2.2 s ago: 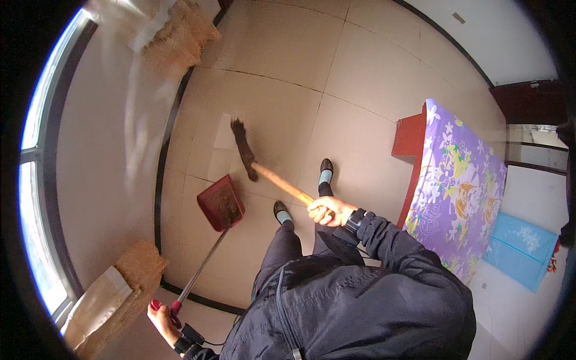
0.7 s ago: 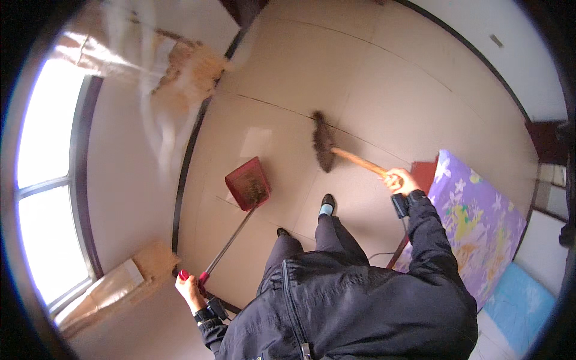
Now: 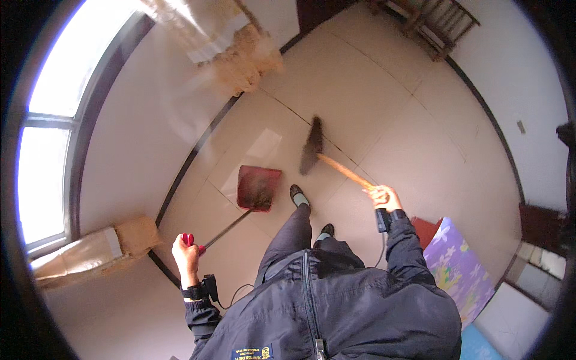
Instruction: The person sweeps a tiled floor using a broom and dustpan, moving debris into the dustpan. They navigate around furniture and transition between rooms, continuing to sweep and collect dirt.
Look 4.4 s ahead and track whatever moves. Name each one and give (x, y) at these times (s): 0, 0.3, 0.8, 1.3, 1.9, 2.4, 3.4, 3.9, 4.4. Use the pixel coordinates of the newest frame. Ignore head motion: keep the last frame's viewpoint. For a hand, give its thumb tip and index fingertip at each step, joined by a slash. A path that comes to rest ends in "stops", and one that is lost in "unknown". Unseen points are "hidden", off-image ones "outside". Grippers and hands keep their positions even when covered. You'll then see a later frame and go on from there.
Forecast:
wooden-handled broom with dark bristles: (326, 159) (349, 150) (244, 145) (240, 153) (341, 116) (341, 137) (386, 100) (331, 46) (408, 87)
red long-handled dustpan: (257, 193) (241, 176) (247, 183) (267, 178) (275, 178) (280, 190) (318, 108) (322, 78) (323, 45)
left hand: (192, 246)/(188, 243) (203, 236)/(196, 232) (215, 240)/(209, 240) (212, 251)/(205, 251) (209, 248)/(200, 247) (206, 245)/(198, 240) (219, 145)/(215, 141) (240, 100)/(235, 93) (260, 61)/(256, 58)
right hand: (379, 185)/(363, 190) (382, 174)/(379, 178) (282, 166)/(286, 169) (260, 145)/(260, 146) (391, 155)/(377, 156) (364, 195)/(361, 193) (414, 151)/(408, 151) (356, 68)/(357, 70) (438, 116)/(436, 119)

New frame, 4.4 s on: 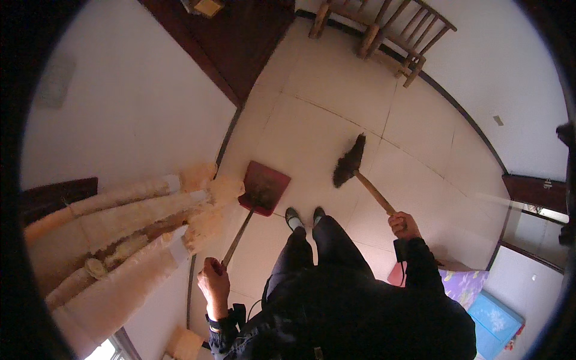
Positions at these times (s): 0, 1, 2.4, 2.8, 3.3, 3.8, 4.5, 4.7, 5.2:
wooden-handled broom with dark bristles: (362, 178) (371, 129) (411, 152) (421, 192) (379, 217) (323, 255) (418, 226) (395, 238) (386, 221)
red long-handled dustpan: (262, 193) (301, 114) (349, 112) (392, 135) (405, 152) (406, 158) (406, 162) (410, 161) (417, 156)
left hand: (221, 265)/(216, 265) (232, 167)/(225, 160) (269, 82)/(269, 70) (351, 73)/(357, 67) (388, 94)/(394, 90) (404, 98)/(409, 95) (413, 100)/(415, 96) (413, 103)/(415, 99) (409, 108)/(412, 103)
right hand: (396, 212)/(395, 214) (407, 175)/(407, 177) (406, 201)/(402, 195) (397, 220)/(395, 216) (347, 237)/(344, 236) (324, 261)/(322, 264) (393, 238)/(390, 239) (369, 246)/(368, 247) (386, 208)/(384, 211)

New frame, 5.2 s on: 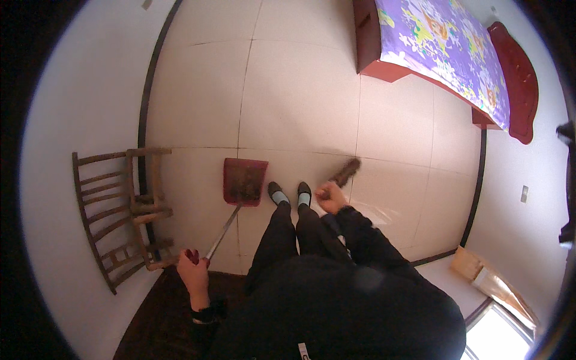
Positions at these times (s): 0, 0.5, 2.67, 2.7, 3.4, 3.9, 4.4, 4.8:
wooden-handled broom with dark bristles: (340, 178) (311, 129) (305, 62) (303, 60) (297, 101) (306, 16) (283, 59) (285, 22)
red long-handled dustpan: (243, 186) (243, 180) (245, 143) (245, 142) (222, 144) (241, 123) (247, 100) (223, 111)
left hand: (205, 258)/(194, 254) (198, 252)/(188, 243) (193, 223)/(184, 221) (196, 225)/(186, 221) (226, 268)/(225, 272) (257, 246)/(253, 248) (263, 209)/(260, 211) (247, 204)/(239, 209)
right hand: (324, 184)/(329, 187) (350, 170)/(347, 172) (327, 97)/(333, 98) (331, 98)/(338, 99) (338, 83)/(342, 83) (340, 15)/(344, 15) (327, 42)/(330, 45) (326, 10)/(330, 11)

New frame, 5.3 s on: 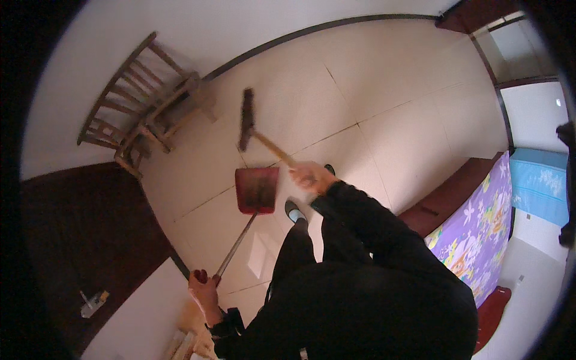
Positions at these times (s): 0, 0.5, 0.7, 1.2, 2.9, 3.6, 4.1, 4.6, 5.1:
wooden-handled broom with dark bristles: (261, 138) (327, 121) (376, 115) (300, 65) (352, 48) (363, 81) (411, 101) (417, 129) (376, 182)
red long-handled dustpan: (256, 194) (266, 176) (270, 155) (271, 114) (323, 43) (320, 44) (343, 48) (394, 53) (417, 66)
left hand: (213, 276)/(205, 272) (209, 261)/(199, 256) (209, 242)/(199, 239) (205, 201)/(197, 197) (255, 52)/(247, 46) (247, 41)/(242, 36) (279, 29)/(275, 23) (344, 11)/(344, 6) (380, 13)/(382, 10)
right hand: (295, 167)/(299, 169) (387, 144)/(379, 147) (417, 147)/(413, 150) (339, 101)/(341, 105) (376, 87)/(379, 97) (405, 131)/(408, 138) (437, 143)/(438, 148) (393, 184)/(394, 191) (366, 185)/(366, 191)

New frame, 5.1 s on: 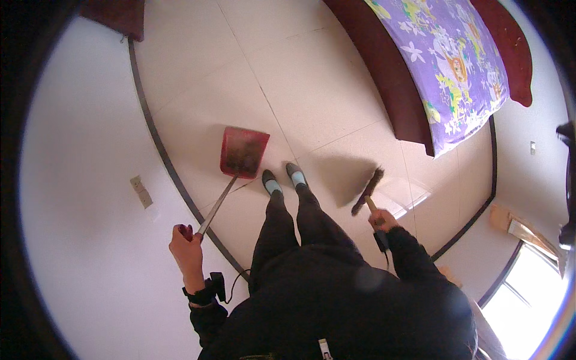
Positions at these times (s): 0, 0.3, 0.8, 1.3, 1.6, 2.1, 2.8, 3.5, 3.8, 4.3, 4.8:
wooden-handled broom with dark bristles: (369, 201) (338, 167) (318, 133) (306, 158) (279, 107) (377, 144) (346, 69) (339, 55) (368, 81) (316, 68) (282, 32)
red long-handled dustpan: (242, 157) (245, 155) (238, 155) (234, 152) (238, 151) (242, 139) (258, 117) (252, 120) (249, 119) (240, 113) (226, 111)
left hand: (197, 235)/(187, 230) (193, 228)/(182, 220) (194, 220)/(186, 214) (196, 215)/(189, 211) (195, 214)/(187, 210) (185, 219)/(177, 213) (178, 207)/(171, 204) (177, 214)/(173, 213) (181, 217)/(176, 212) (186, 212)/(180, 209) (197, 208)/(189, 208)
right hand: (372, 215)/(376, 218) (316, 184)/(319, 182) (340, 190)/(347, 196) (300, 174)/(305, 180) (297, 147)/(302, 153) (377, 161)/(380, 167) (381, 118)/(381, 122) (375, 94)/(379, 97) (395, 124)/(402, 127) (313, 79)/(321, 83) (327, 59)/(336, 61)

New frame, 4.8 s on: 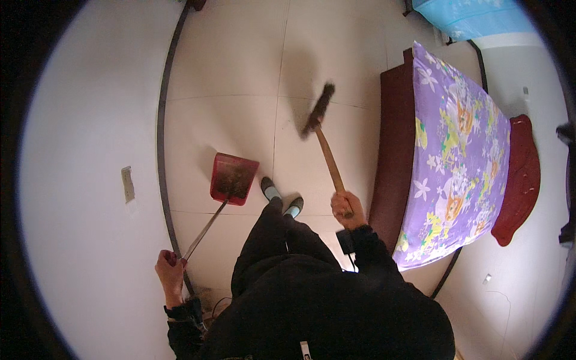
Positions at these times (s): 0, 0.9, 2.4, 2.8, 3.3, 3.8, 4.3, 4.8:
wooden-handled broom with dark bristles: (320, 135) (355, 106) (296, 186) (310, 76) (261, 67) (233, 70) (171, 81) (134, 213)
red long-handled dustpan: (232, 183) (238, 177) (246, 226) (250, 203) (242, 158) (206, 181) (198, 213) (193, 183)
left hand: (181, 261)/(174, 259) (193, 275)/(184, 275) (280, 319)/(282, 324) (279, 302)/(279, 309) (278, 301)/(285, 305) (266, 306)/(266, 319) (271, 297)/(263, 301) (265, 293)/(262, 306)
right hand: (340, 191)/(346, 198) (392, 156)/(397, 160) (329, 159)/(331, 165) (354, 55)/(357, 61) (319, 73)/(327, 74) (287, 32)/(289, 39) (228, 66)/(239, 55) (145, 191)/(148, 188)

